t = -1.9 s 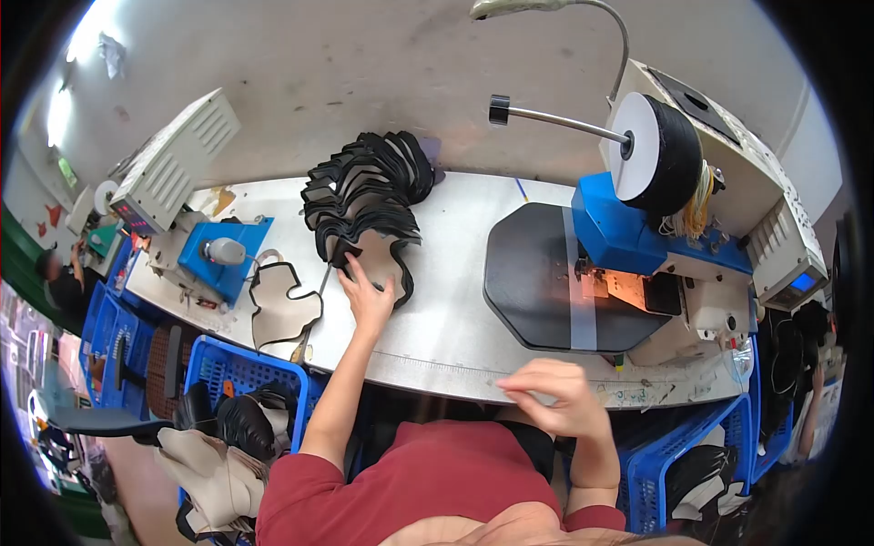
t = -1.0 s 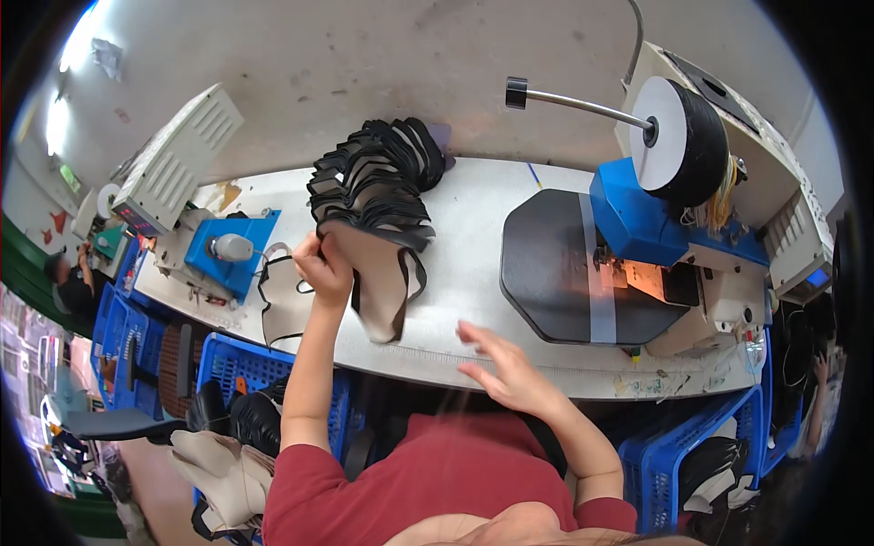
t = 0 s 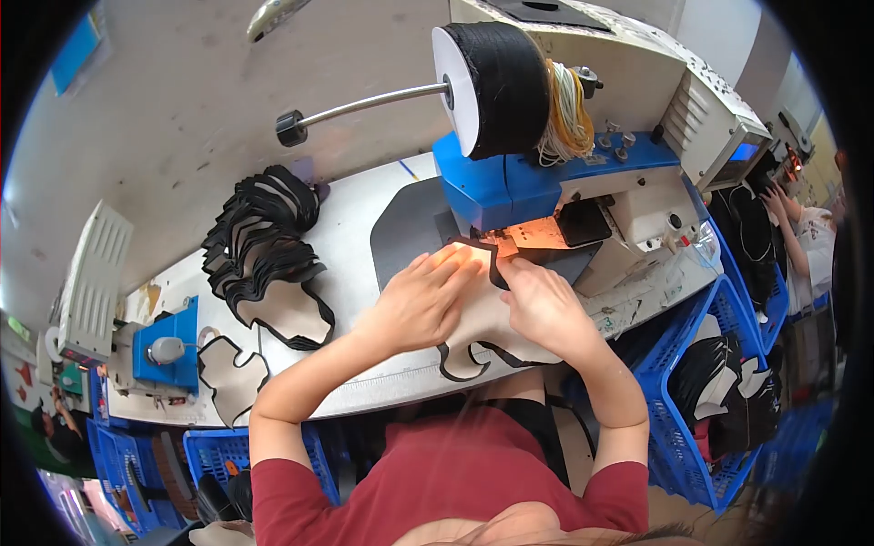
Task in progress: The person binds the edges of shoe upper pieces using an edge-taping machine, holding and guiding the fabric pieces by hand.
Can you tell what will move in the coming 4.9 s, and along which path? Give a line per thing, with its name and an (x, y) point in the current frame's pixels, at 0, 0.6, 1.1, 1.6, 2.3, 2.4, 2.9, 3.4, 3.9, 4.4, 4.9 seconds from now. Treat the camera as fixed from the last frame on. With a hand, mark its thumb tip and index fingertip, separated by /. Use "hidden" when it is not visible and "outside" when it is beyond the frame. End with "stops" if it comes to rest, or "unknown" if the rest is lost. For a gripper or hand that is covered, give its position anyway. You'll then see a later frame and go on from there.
beige and black shoe upper piece: (478, 311) (503, 305) (505, 294) (486, 259) (486, 253) (484, 252) (448, 236) (434, 216) (428, 214) (411, 219) (418, 246)
left hand: (453, 301)/(474, 266) (484, 292)/(485, 252) (489, 279)/(479, 243) (435, 238)/(457, 221) (523, 305)/(520, 268) (518, 302)/(513, 271) (464, 280)/(478, 261) (457, 265)/(479, 251) (452, 251)/(475, 242) (473, 268)/(472, 240) (490, 294)/(481, 258)
right hand: (509, 294)/(502, 268) (520, 276)/(506, 259) (521, 262)/(506, 246) (518, 242)/(511, 235) (537, 248)/(534, 241) (534, 250)/(530, 243) (506, 271)/(502, 263) (510, 282)/(500, 269) (526, 295)/(516, 282) (524, 294)/(517, 283) (511, 282)/(503, 258)

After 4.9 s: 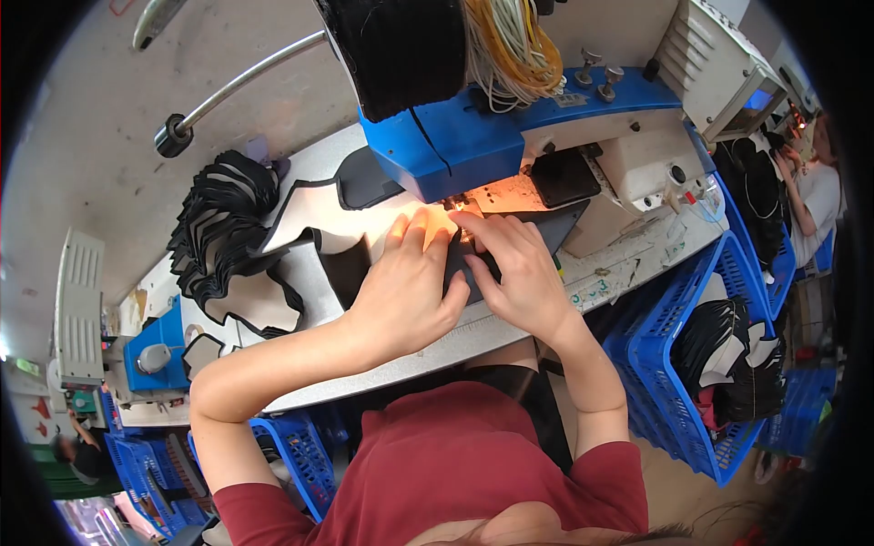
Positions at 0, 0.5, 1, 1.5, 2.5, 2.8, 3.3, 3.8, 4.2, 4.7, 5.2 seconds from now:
beige and black shoe upper piece: (358, 227) (356, 233) (349, 223) (344, 220) (341, 225) (353, 264) (399, 299) (411, 302) (407, 292) (416, 293) (395, 247)
left hand: (450, 274)/(438, 231) (412, 257)/(433, 236) (381, 250)/(434, 218) (384, 240)/(433, 209) (406, 224)/(406, 205) (399, 257)/(395, 235) (415, 278)/(436, 240) (426, 263)/(435, 223) (422, 254)/(433, 215) (428, 250)/(425, 211) (418, 211)/(411, 196)
right hand: (475, 258)/(461, 232) (473, 247)/(466, 239) (470, 255)/(455, 241) (487, 269)/(474, 257) (486, 270)/(473, 258) (457, 270)/(450, 253) (461, 253)/(461, 233) (463, 241)/(457, 220) (464, 231)/(455, 212) (467, 326)/(465, 283) (461, 299)/(466, 273)

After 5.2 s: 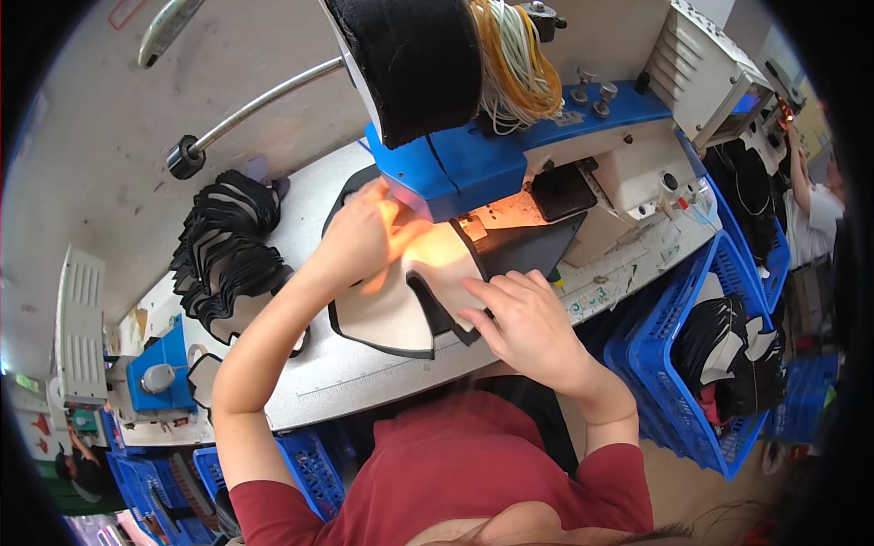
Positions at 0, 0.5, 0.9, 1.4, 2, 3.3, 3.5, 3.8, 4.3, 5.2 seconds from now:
beige and black shoe upper piece: (404, 265) (380, 208) (357, 195) (370, 334) (332, 356) (219, 399) stops
beige and black shoe upper piece: (246, 315) (246, 315) (246, 315) (246, 315) (246, 315) (246, 315) (233, 338) (196, 341) (393, 354) (453, 306)
left hand: (423, 229)/(415, 215) (386, 170)/(387, 159) (365, 167)/(357, 144) (349, 293)/(322, 252) (290, 383)/(294, 335) (282, 334)/(275, 334) (296, 320)/(292, 325) (220, 339)/(230, 339) (414, 328)/(429, 299) (453, 279)/(442, 235)
right hand: (469, 313)/(472, 288) (455, 285)/(443, 255) (424, 268)/(424, 243) (374, 318)/(361, 285) (328, 353)/(334, 327) (380, 320)/(374, 314) (380, 322)/(375, 315) (370, 328)/(370, 320) (440, 282)/(455, 275) (497, 259)/(467, 234)

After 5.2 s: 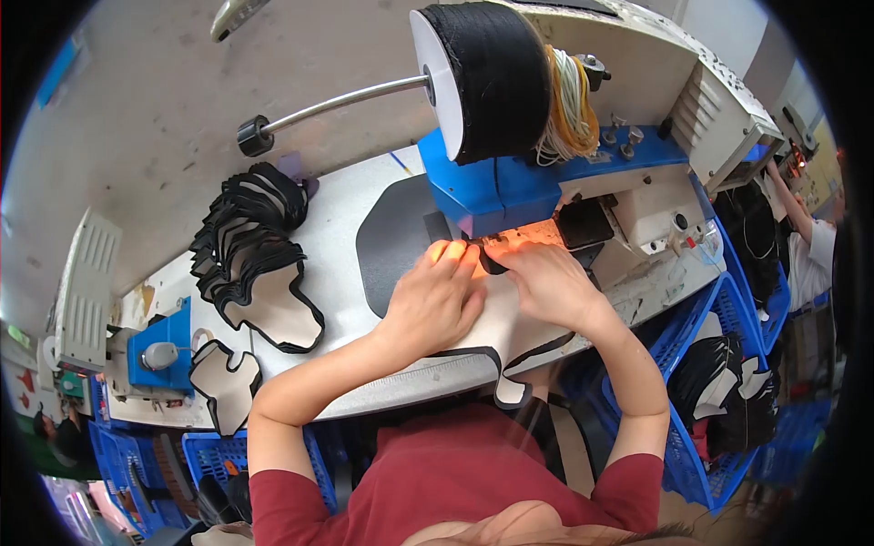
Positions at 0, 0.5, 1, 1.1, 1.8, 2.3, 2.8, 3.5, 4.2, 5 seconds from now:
beige and black shoe upper piece: (489, 311) (498, 299) (481, 273) (482, 273) (464, 271) (429, 248) (409, 219) (389, 258) (394, 259) (378, 278)
left hand: (479, 292)/(474, 251) (487, 280)/(471, 248) (443, 243)/(436, 230) (457, 248)/(437, 251) (424, 265)/(438, 250) (460, 271)/(466, 252) (447, 262)/(466, 251) (461, 284)/(462, 263) (450, 276)/(473, 255) (458, 269)/(470, 243)
right hand: (521, 278)/(496, 252) (522, 260)/(509, 248) (519, 243)/(509, 234) (528, 247)/(517, 234) (523, 258)/(514, 250) (505, 270)/(502, 254) (513, 284)/(507, 263) (516, 292)/(511, 277) (495, 287)/(492, 272) (513, 295)/(511, 288)

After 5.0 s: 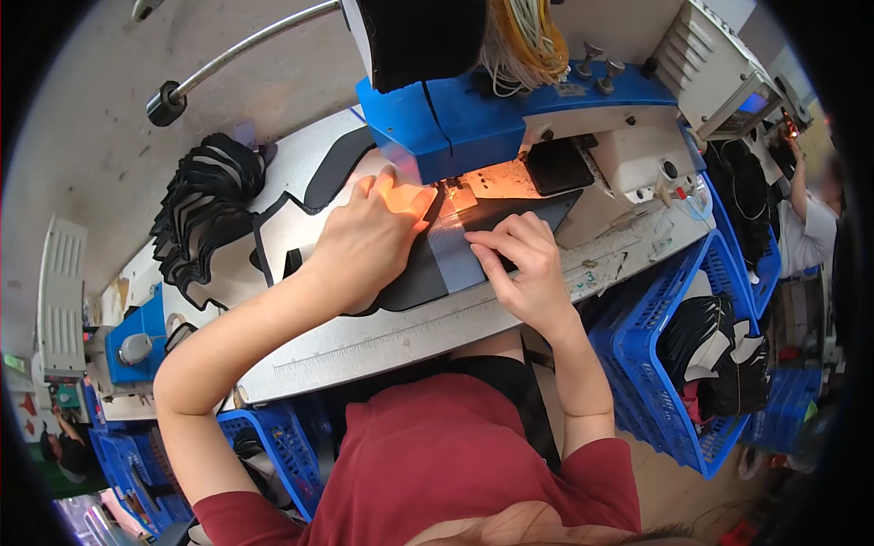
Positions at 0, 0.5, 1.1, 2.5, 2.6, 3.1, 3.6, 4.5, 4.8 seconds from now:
beige and black shoe upper piece: (325, 240) (322, 214) (396, 324) (410, 274) (405, 265) (367, 189) (329, 170) (295, 328) (316, 327)
left hand: (414, 223)/(427, 192) (393, 203)/(399, 186) (398, 293)/(416, 251) (424, 228)/(417, 198) (420, 219)/(413, 197) (385, 154)/(395, 141) (359, 129)/(333, 114) (258, 331)/(258, 293) (285, 337)/(283, 296)
right hand: (478, 249)/(475, 241) (480, 250)/(477, 242) (440, 263)/(435, 237) (456, 219)/(454, 193) (461, 231)/(455, 203) (456, 268)/(441, 239) (394, 249)/(391, 218) (321, 303)/(325, 280) (348, 295)/(356, 278)

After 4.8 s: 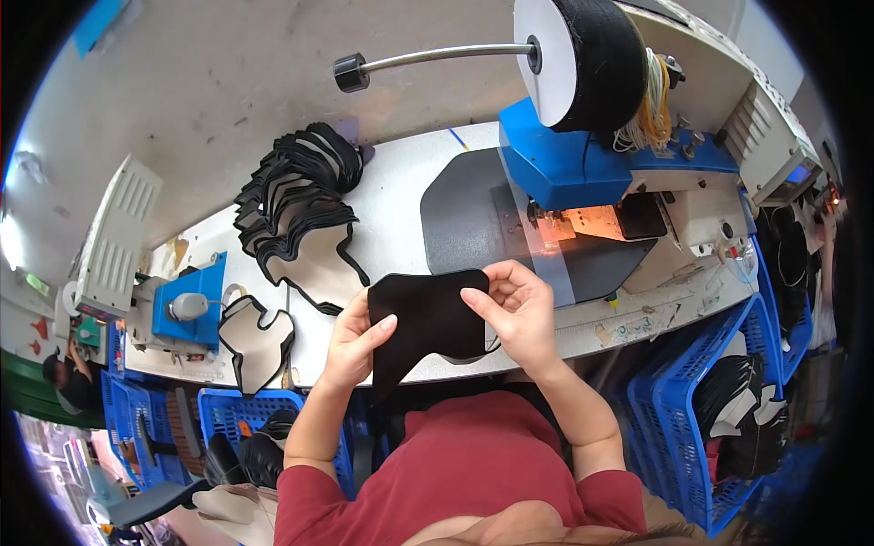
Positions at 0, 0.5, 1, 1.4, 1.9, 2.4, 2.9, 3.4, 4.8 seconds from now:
beige and black shoe upper piece: (426, 317) (458, 344) (475, 363) (470, 362) (472, 361) (470, 361) (473, 359) (474, 358) (484, 371)
left hand: (392, 320)/(396, 282) (463, 318)/(466, 301) (475, 334)/(472, 328) (480, 332)/(474, 328) (484, 326)/(483, 326) (481, 328)/(479, 324) (480, 328)/(478, 326) (483, 324)/(480, 324) (482, 350)/(482, 345)
right hand: (465, 293)/(474, 279) (477, 319)/(473, 312) (489, 338)/(488, 337) (490, 329)/(488, 335) (493, 324)/(493, 331) (490, 331)/(488, 328) (488, 329)/(484, 329) (490, 323)/(486, 327) (494, 343)/(502, 340)

